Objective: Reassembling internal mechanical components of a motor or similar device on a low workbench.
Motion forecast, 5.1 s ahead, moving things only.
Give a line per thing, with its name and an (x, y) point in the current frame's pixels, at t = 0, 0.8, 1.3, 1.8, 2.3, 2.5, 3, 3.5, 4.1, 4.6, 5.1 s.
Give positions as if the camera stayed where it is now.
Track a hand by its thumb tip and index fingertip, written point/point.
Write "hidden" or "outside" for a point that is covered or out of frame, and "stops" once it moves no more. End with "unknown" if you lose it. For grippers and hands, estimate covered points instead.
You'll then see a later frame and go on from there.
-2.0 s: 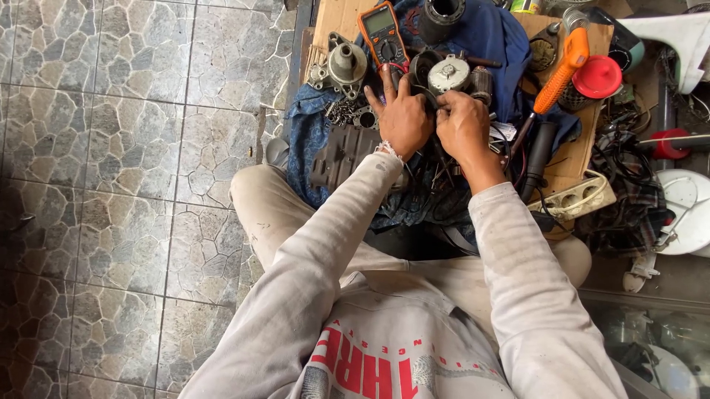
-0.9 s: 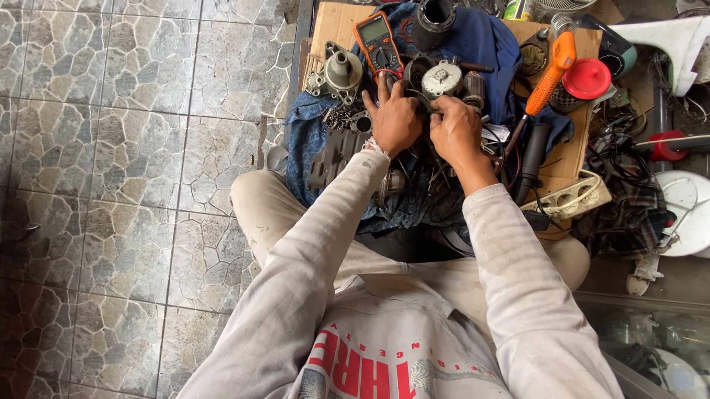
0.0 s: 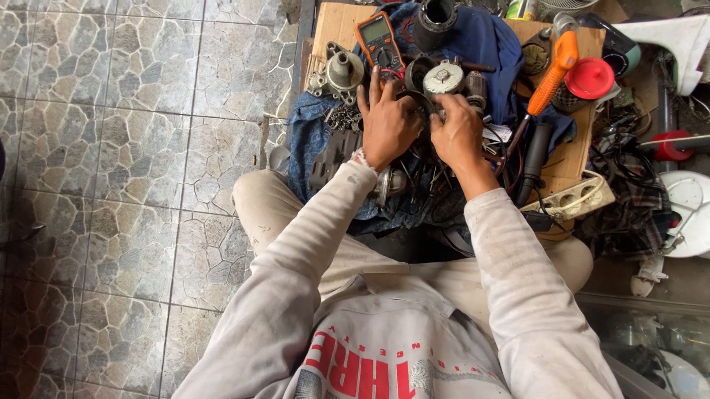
left hand: (417, 116)/(413, 109) (362, 122)/(360, 118) (377, 160)/(375, 146) (374, 147)/(372, 141) (373, 148)/(367, 132) (383, 154)/(377, 137) (392, 139)/(391, 120) stops
right hand: (436, 118)/(435, 99) (421, 155)/(417, 151) (417, 158)/(407, 163) (408, 161)/(403, 160) (410, 118)/(408, 112) (397, 114)/(397, 108) (399, 121)/(396, 114) (397, 121)/(395, 118) stops

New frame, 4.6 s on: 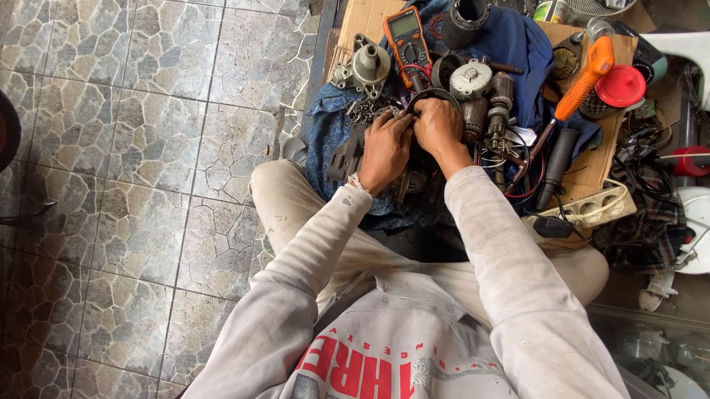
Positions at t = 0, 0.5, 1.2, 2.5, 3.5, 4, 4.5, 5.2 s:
left hand: (412, 132)/(413, 114) (413, 132)/(414, 116) (416, 123)/(418, 103) (395, 137)/(391, 121) (430, 148)/(425, 106) (421, 149)/(410, 110) (418, 149)/(407, 111) (422, 108)/(419, 104)
right hand: (418, 117)/(419, 123) (418, 116)/(416, 119) (428, 112)/(425, 112) (441, 145)/(436, 142) (445, 139)/(441, 137) (431, 154)/(429, 129) (431, 144)/(432, 132) (450, 136)/(451, 130)

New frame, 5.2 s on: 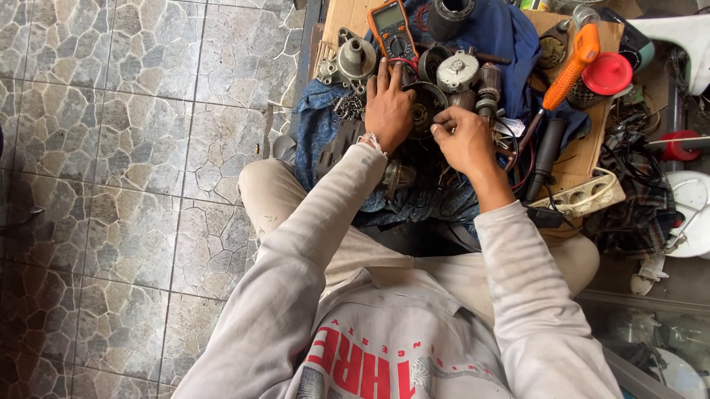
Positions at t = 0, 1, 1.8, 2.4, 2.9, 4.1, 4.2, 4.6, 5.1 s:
left hand: (408, 102)/(405, 98) (376, 104)/(369, 98) (362, 121)/(358, 111) (384, 136)/(381, 128) (386, 138)/(383, 130) (408, 135)/(402, 123) (421, 140)/(413, 125) (400, 138)/(401, 131) (355, 135)/(356, 127)
right hand: (437, 130)/(438, 124) (429, 92)/(435, 97) (428, 107)/(435, 108) (429, 107)/(436, 110) (423, 107)/(435, 105) (435, 112)/(434, 106) (426, 121)/(428, 110) (425, 139)/(429, 128) (435, 175)/(435, 168)

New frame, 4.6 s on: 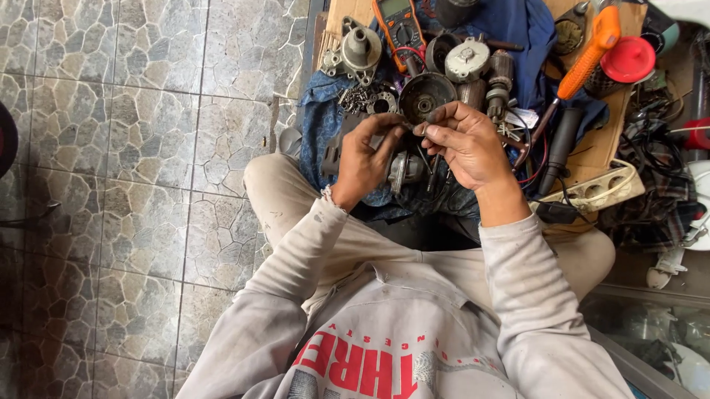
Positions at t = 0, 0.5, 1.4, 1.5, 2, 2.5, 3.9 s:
left hand: (403, 129)/(404, 121) (357, 126)/(357, 117) (369, 121)/(365, 111) (373, 126)/(369, 116) (394, 117)/(391, 92) (397, 102)/(401, 87) (397, 96)/(403, 84)
right hand: (429, 129)/(433, 117) (440, 166)/(440, 159) (405, 106)/(409, 97) (401, 94)/(402, 82) (414, 89)/(414, 88) (411, 91)/(410, 88) (413, 84)/(414, 84)

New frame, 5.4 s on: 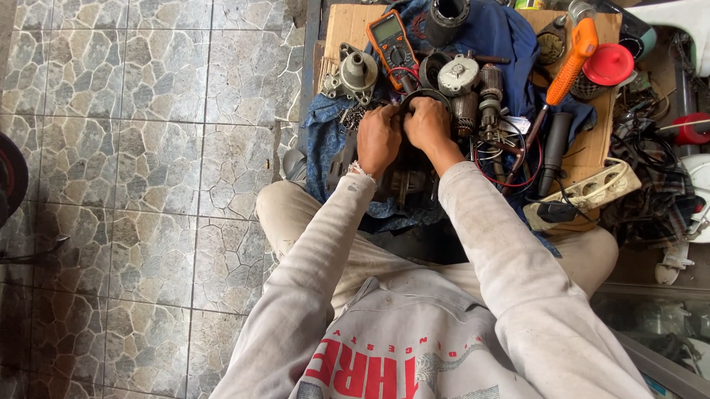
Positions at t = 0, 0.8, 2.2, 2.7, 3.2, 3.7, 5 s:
left hand: (396, 119)/(400, 110) (397, 118)/(402, 110) (396, 119)/(400, 113) (408, 132)/(413, 116) (371, 113)/(367, 101) (403, 115)/(402, 111) (368, 109)/(364, 95)
right hand: (410, 115)/(408, 115) (414, 112)/(411, 115) (411, 120)/(406, 118) (416, 126)/(413, 121) (444, 124)/(433, 120) (440, 123)/(441, 126) (435, 130)/(428, 124)

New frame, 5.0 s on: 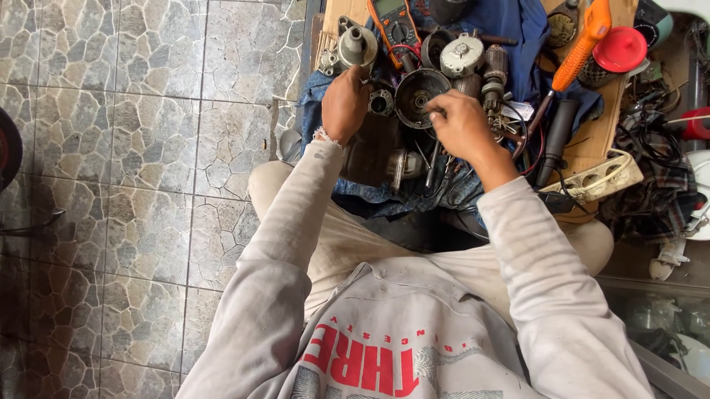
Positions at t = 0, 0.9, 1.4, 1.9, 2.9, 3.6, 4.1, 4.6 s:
dark round metal motor end cap: (423, 99) (423, 91) (413, 135) (408, 148) (415, 154) (400, 155) (390, 163) (391, 159)
left hand: (367, 91)/(363, 76) (396, 98)/(396, 81) (369, 119)/(402, 113) (390, 154)/(397, 128) (402, 157)/(406, 140) (378, 155)/(388, 139) (359, 152)/(385, 146) (398, 183)/(373, 138)
right hand: (436, 115)/(429, 109) (446, 84)/(449, 73) (442, 119)/(443, 108) (414, 157)/(420, 154) (424, 165)/(426, 166) (417, 169)/(419, 167) (438, 133)/(440, 128) (413, 89)/(407, 76)

